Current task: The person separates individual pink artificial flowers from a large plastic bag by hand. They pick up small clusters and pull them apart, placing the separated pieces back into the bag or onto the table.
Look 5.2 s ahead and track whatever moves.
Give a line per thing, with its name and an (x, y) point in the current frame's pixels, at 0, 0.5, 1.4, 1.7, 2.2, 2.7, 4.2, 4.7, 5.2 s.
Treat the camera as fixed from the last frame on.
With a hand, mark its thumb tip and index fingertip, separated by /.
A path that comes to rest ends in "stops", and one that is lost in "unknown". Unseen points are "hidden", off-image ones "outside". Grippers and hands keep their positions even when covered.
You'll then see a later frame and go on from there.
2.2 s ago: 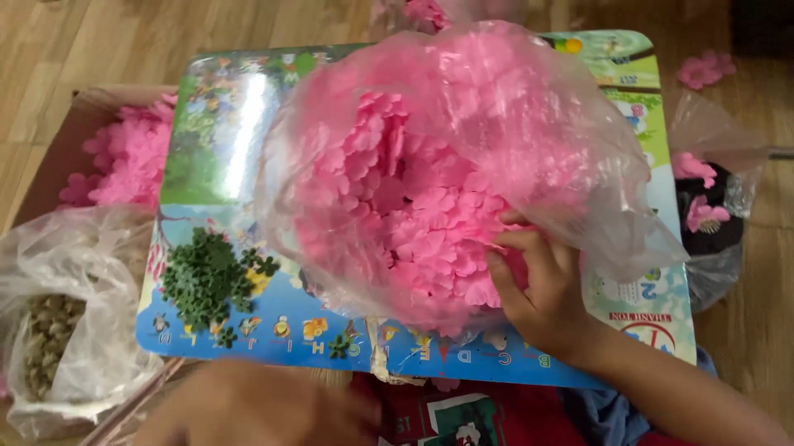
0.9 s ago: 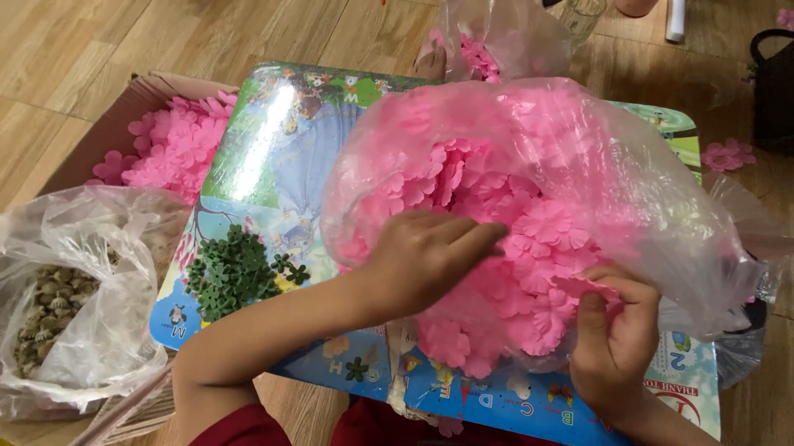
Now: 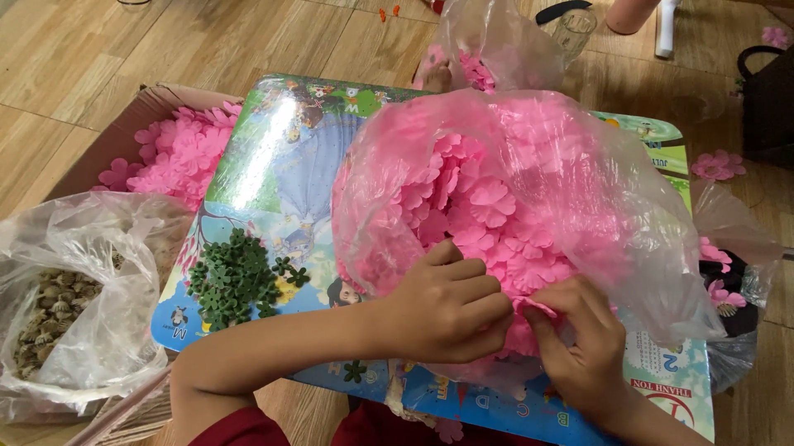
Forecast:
small stack of pink fabric flowers: (533, 306) (533, 330) (535, 322) (545, 327) (561, 299) (544, 312) hidden hidden hidden
left hand: (513, 309)/(487, 311) (525, 333)/(522, 312) (520, 327)/(524, 304) (496, 303)/(500, 299) (483, 285)/(503, 252) (486, 283)/(499, 270) (427, 229)/(460, 183) (439, 247)/(468, 194) (475, 239)/(485, 233)
right hand: (529, 307)/(533, 307) (533, 332)/(548, 343) (532, 319)/(559, 350) (540, 332)/(570, 357) (545, 309)/(558, 341) (529, 314)/(535, 328) (499, 316)/(509, 283) (495, 314)/(503, 319) (487, 328)/(507, 318)

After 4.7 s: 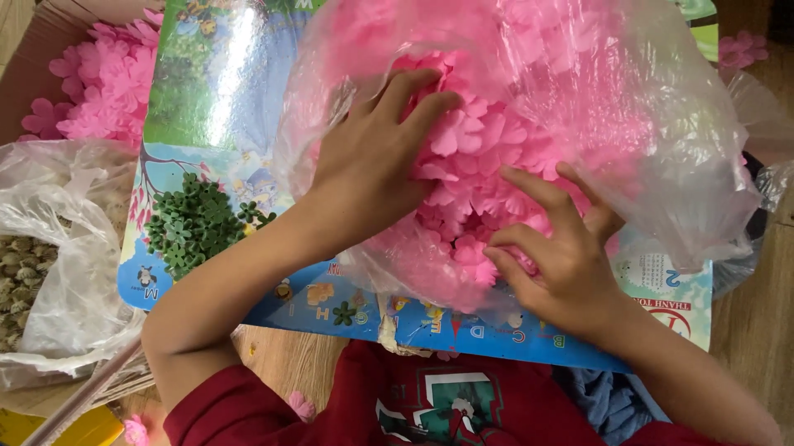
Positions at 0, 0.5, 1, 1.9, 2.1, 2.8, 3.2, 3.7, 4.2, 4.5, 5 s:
left hand: (420, 173)/(451, 104) (462, 161)/(473, 153) (516, 265)/(488, 230) (466, 208)/(466, 209) (474, 200)/(468, 200) (517, 260)/(478, 231) (503, 212)/(477, 210) (524, 259)/(484, 223) (491, 209)/(460, 220) (488, 193)/(473, 198) (490, 202)/(465, 228)
right hand: (486, 245)/(495, 249) (478, 260)/(500, 248) (533, 232)/(549, 222) (536, 220)/(521, 189) (544, 236)/(518, 185) (547, 234)/(529, 221) (535, 247)/(541, 166) (501, 252)/(504, 241) (539, 218)/(544, 237) (538, 214)/(552, 243) (517, 236)/(548, 184)

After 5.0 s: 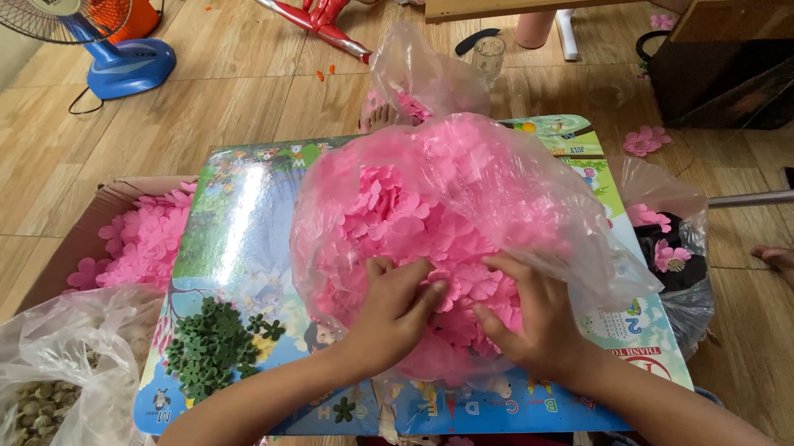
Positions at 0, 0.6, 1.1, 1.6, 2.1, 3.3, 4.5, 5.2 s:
small stack of pink fabric flowers: hidden (463, 297) (466, 299) (481, 287) (467, 294) (504, 289) (478, 314) (507, 299)
left hand: (443, 282)/(429, 306) (459, 300)/(441, 325) (446, 282)/(429, 306) (445, 301)/(467, 271) (457, 300)/(444, 301) (443, 289)/(438, 297) (454, 327)/(466, 299) (437, 285)/(436, 284)
right hand: (476, 308)/(486, 262) (468, 319)/(464, 288) (482, 296)/(485, 300) (499, 284)/(493, 270) (469, 304)/(471, 289) (502, 304)/(501, 280) (491, 310)/(497, 314) (522, 304)/(510, 312)

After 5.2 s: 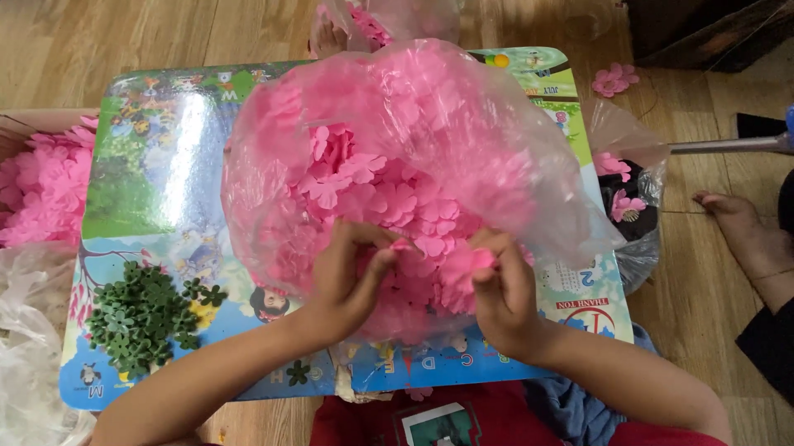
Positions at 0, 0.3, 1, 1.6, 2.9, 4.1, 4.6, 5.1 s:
small stack of pink fabric flowers: (469, 265) (488, 243) (475, 250) (474, 253) (462, 285) (458, 281) (459, 286) (451, 276)
left hand: (394, 250)/(393, 248) (405, 251)/(391, 232) (391, 242)/(396, 261) (389, 232)/(382, 200) (405, 235)/(394, 264) (406, 247)/(394, 213) (422, 258)/(375, 261) (412, 246)/(409, 250)
right hand: (485, 272)/(472, 277) (490, 255)/(488, 249) (482, 252)/(466, 255) (483, 256)/(468, 259) (470, 281)/(462, 286) (461, 283)/(462, 279) (462, 287)/(463, 287) (446, 273)/(448, 268)

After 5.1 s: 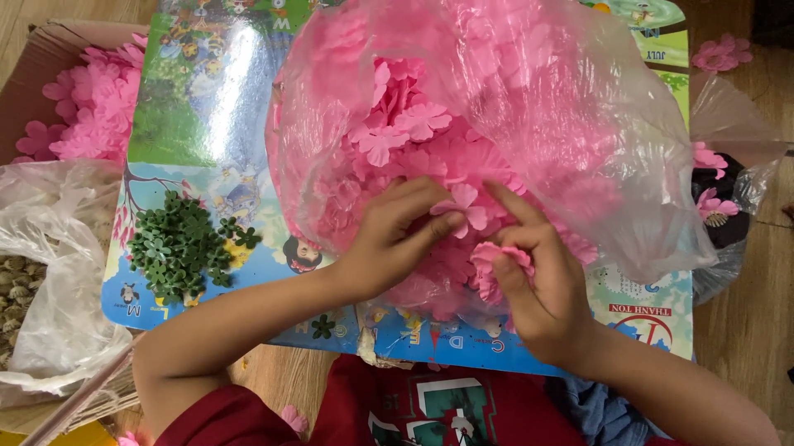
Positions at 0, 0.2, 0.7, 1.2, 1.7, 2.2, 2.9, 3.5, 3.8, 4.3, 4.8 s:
small stack of pink fabric flowers: (501, 260) (501, 261) (497, 298) (503, 265) (516, 260) (513, 254) (505, 242) (550, 221) (515, 247) (495, 267) (525, 248)
pink fabric flower cluster: (460, 209) (486, 208) (476, 216) (463, 181) hidden hidden hidden hidden hidden hidden hidden
left hand: (462, 220)/(457, 223) (453, 214)/(449, 222) (447, 216)/(427, 236) (461, 219)/(452, 234) (468, 232)/(430, 252) (475, 243)/(475, 237) (475, 250)/(454, 250) (451, 225)/(423, 249) (457, 272)/(467, 241) (482, 297)/(468, 259) (452, 226)/(471, 212)
right hand: (498, 257)/(498, 250) (498, 257)/(501, 243) (498, 296)/(492, 289) (507, 264)/(500, 264) (523, 262)/(515, 251) (521, 254)/(515, 250) (506, 239)/(507, 245) (544, 230)/(538, 210) (512, 257)/(511, 250) (493, 284)/(483, 282) (525, 244)/(516, 256)

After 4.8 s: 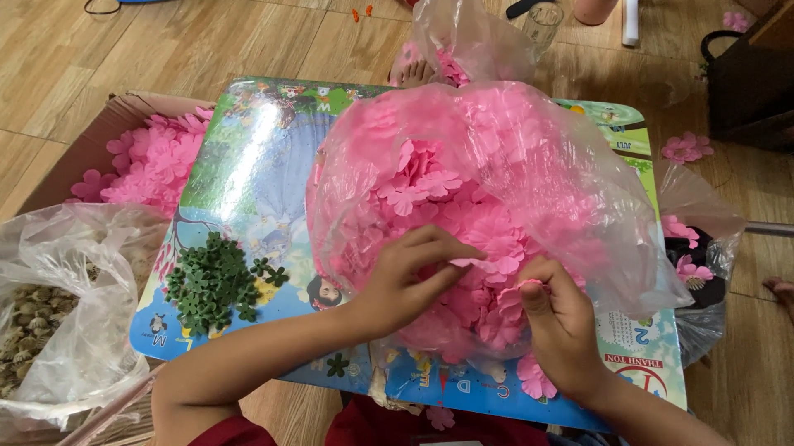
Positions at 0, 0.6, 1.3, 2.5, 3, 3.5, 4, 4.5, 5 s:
small stack of pink fabric flowers: (526, 290) (519, 285) (502, 310) (511, 316) (504, 295) (502, 294) (500, 318) (500, 315) (509, 290)
left hand: (465, 266)/(481, 255) (464, 263)/(466, 217) (492, 321)/(489, 305) (494, 333)/(490, 295) (472, 268)/(461, 271) (462, 284)/(470, 231) (491, 314)/(490, 284) (490, 321)/(492, 303) (441, 257)/(455, 249)
right hand: (526, 285)/(519, 298) (516, 293)/(518, 289) (498, 311)/(507, 330) (504, 314)/(521, 338) (493, 297)/(489, 289) (498, 294)/(497, 311) (493, 305)/(509, 334) (497, 306)/(507, 337) (502, 287)/(500, 303)

